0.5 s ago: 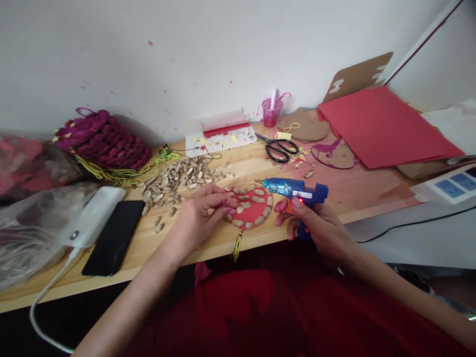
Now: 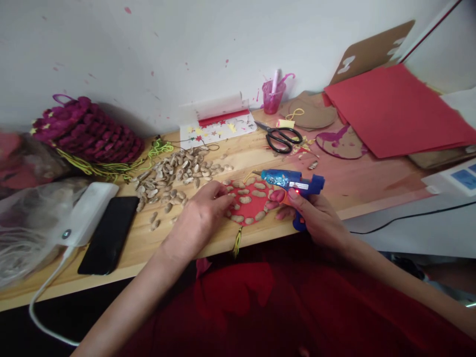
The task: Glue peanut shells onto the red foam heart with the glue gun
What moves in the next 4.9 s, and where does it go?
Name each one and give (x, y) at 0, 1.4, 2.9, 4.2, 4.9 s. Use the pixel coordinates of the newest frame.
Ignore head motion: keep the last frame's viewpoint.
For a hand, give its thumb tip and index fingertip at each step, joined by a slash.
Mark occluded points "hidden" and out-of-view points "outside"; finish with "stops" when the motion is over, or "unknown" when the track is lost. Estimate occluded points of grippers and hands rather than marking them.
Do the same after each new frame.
left hand: (230, 204)/(236, 205) (223, 198)/(234, 197) (231, 204)/(238, 208) (227, 225)/(241, 210) (230, 226)/(241, 210)

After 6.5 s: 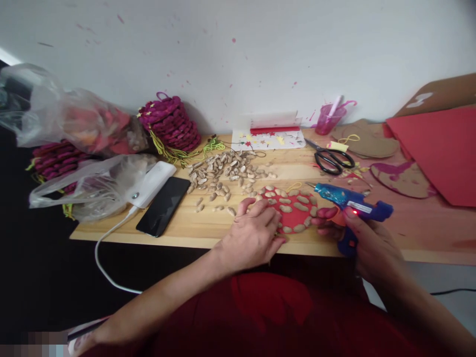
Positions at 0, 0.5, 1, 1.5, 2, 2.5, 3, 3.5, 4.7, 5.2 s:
left hand: (289, 240)/(282, 218) (290, 233)/(283, 223) (287, 232)/(281, 220) (285, 230)/(283, 217) (221, 197)/(229, 195) (226, 201)/(232, 204) (224, 193)/(232, 195) (233, 197)/(227, 202) (244, 182)/(245, 187) (240, 184)/(240, 186)
right hand: (338, 207)/(331, 216) (339, 208)/(330, 216) (341, 211)/(330, 214) (345, 212)/(333, 216) (345, 212)/(334, 215) (344, 213)/(332, 216) (344, 212)/(333, 216) (346, 212)/(333, 216) (351, 209)/(334, 215) (347, 209)/(334, 215)

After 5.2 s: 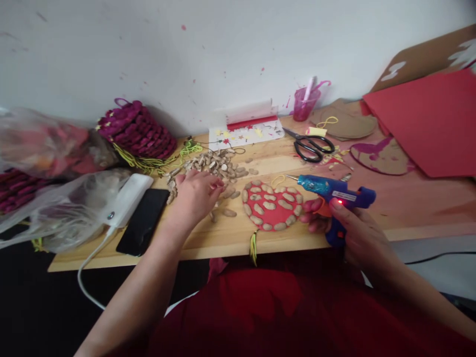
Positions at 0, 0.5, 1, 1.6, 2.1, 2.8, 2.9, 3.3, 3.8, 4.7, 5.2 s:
left hand: (219, 186)/(220, 188) (216, 188)/(219, 190) (234, 200)/(236, 200) (276, 214)/(274, 219) (257, 205)/(255, 211) (273, 214)/(269, 217) (254, 206)/(252, 210) (213, 191)/(215, 192) (209, 182)/(214, 178) (240, 195)/(241, 198) (215, 182)/(216, 182)

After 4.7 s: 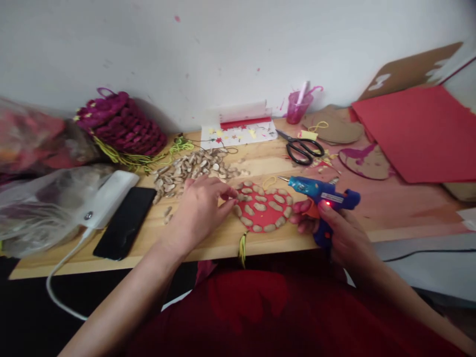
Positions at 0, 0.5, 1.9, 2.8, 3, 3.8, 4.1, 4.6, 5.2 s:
left hand: (231, 198)/(232, 200) (207, 184)/(207, 184) (198, 185)/(201, 186) (201, 185)/(202, 185) (211, 178)/(213, 180) (257, 210)/(257, 212) (264, 216)/(262, 217) (256, 208)/(247, 215) (250, 198)/(253, 194)

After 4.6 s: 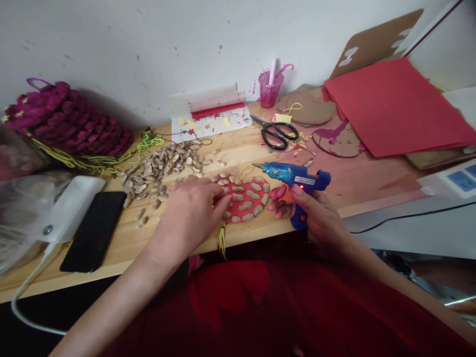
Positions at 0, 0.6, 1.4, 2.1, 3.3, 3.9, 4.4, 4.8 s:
left hand: (230, 197)/(222, 206) (219, 187)/(225, 183) (221, 193)/(219, 206) (214, 187)/(223, 184) (242, 209)/(246, 204) (235, 204)/(247, 204) (242, 205)/(240, 205) (234, 206)/(236, 206)

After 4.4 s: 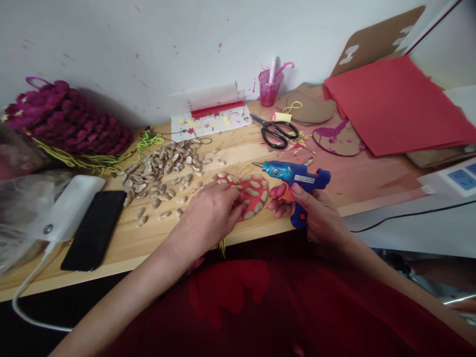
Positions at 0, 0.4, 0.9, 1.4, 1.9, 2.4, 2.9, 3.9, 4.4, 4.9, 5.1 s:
blue hot glue gun: (298, 176) (298, 175) (298, 176) (297, 175) (298, 175) (298, 176) (298, 176) (297, 175) (303, 175) (310, 178) (310, 183)
peanut shell half: (245, 202) (246, 204) (245, 205) (245, 205) (245, 205) (245, 205) (248, 203) (240, 199) (235, 196) (221, 193) (220, 191)
left hand: (241, 204)/(240, 204) (233, 205)/(235, 205) (220, 189)/(216, 200) (219, 189)/(214, 197) (218, 187)/(224, 186) (223, 190)/(224, 194) (241, 206)/(241, 206) (244, 205)/(242, 209) (229, 200)/(227, 195) (221, 200)/(218, 192) (216, 196)/(220, 193)
right hand: (290, 184)/(281, 194) (290, 184)/(281, 195) (290, 184)/(281, 196) (289, 183)/(280, 195) (290, 183)/(280, 194) (290, 184)/(281, 194) (292, 184)/(281, 194) (289, 185)/(280, 196) (297, 182)/(284, 194) (301, 190)/(288, 202) (300, 196)/(284, 211)

